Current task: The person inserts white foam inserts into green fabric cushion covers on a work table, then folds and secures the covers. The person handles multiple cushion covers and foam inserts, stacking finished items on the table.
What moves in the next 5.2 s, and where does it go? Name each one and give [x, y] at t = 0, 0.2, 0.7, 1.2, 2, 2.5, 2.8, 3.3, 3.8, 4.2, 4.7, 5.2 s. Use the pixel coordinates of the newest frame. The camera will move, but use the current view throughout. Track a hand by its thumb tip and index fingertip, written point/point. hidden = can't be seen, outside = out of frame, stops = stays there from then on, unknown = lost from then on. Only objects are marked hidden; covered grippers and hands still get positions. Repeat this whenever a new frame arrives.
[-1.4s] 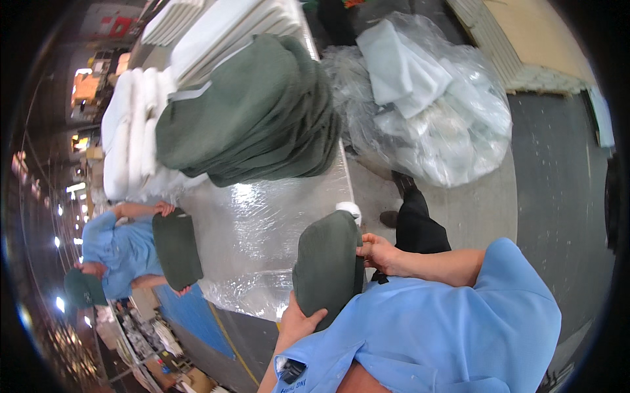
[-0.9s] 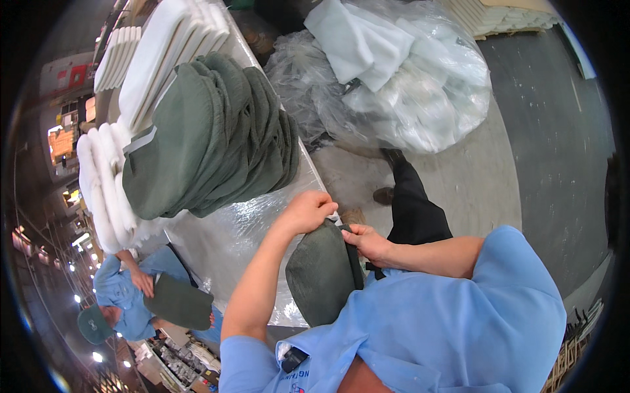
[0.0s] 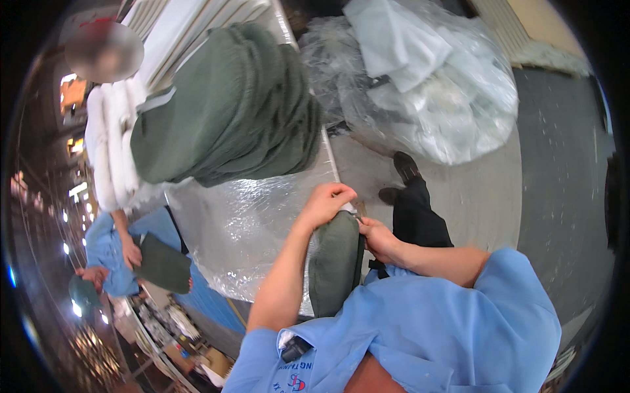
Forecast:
green fabric cushion with foam insert: [335, 261] [344, 265] [367, 274] [354, 304] [338, 309] [336, 305] [336, 306] [334, 304] [337, 304] [341, 304] [351, 299] [374, 297]
left hand: [347, 201]/[347, 200] [321, 235]/[322, 230] [339, 274]/[339, 272] [337, 302]/[337, 292] [378, 274]/[370, 270] [370, 281]/[365, 268] [372, 280]/[367, 272] [368, 282]/[364, 270] [372, 282]/[367, 275] [375, 283]/[367, 275] [390, 268]/[382, 269] [396, 251]/[390, 253]
right hand: [352, 221]/[344, 225] [354, 226]/[347, 225] [368, 238]/[361, 243] [364, 288]/[357, 283] [372, 282]/[365, 285] [373, 279]/[365, 280] [373, 280]/[366, 282] [373, 280]/[366, 283] [375, 276]/[367, 279] [374, 278]/[367, 278] [390, 266]/[383, 269] [394, 257]/[386, 257]

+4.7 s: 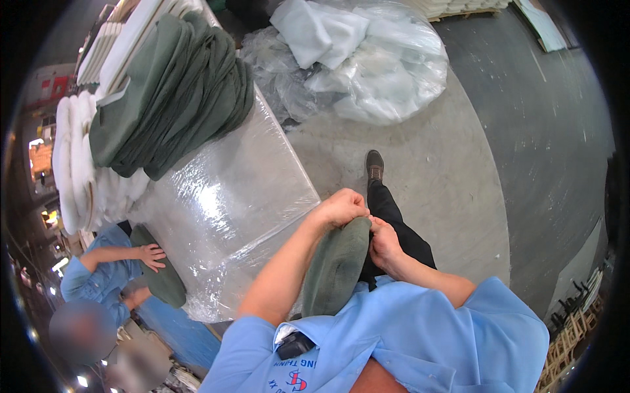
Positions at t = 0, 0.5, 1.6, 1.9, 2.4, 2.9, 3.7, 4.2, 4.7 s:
green fabric cushion with foam insert: [337, 267] [363, 257] [371, 257] [377, 244] [376, 254] [379, 241] [382, 244] [358, 241] [352, 243]
left hand: [368, 213]/[359, 217] [368, 196]/[363, 202] [369, 188]/[364, 194] [369, 177]/[367, 185] [363, 191]/[361, 197] [365, 170]/[364, 177] [354, 183]/[352, 188] [345, 186]/[343, 193] [328, 185]/[334, 190]
right hand: [368, 216]/[361, 220] [368, 202]/[359, 207] [367, 192]/[356, 200] [371, 185]/[363, 189] [361, 202]/[358, 207] [370, 178]/[365, 186] [353, 180]/[352, 194] [385, 161]/[373, 172] [362, 155]/[359, 178]

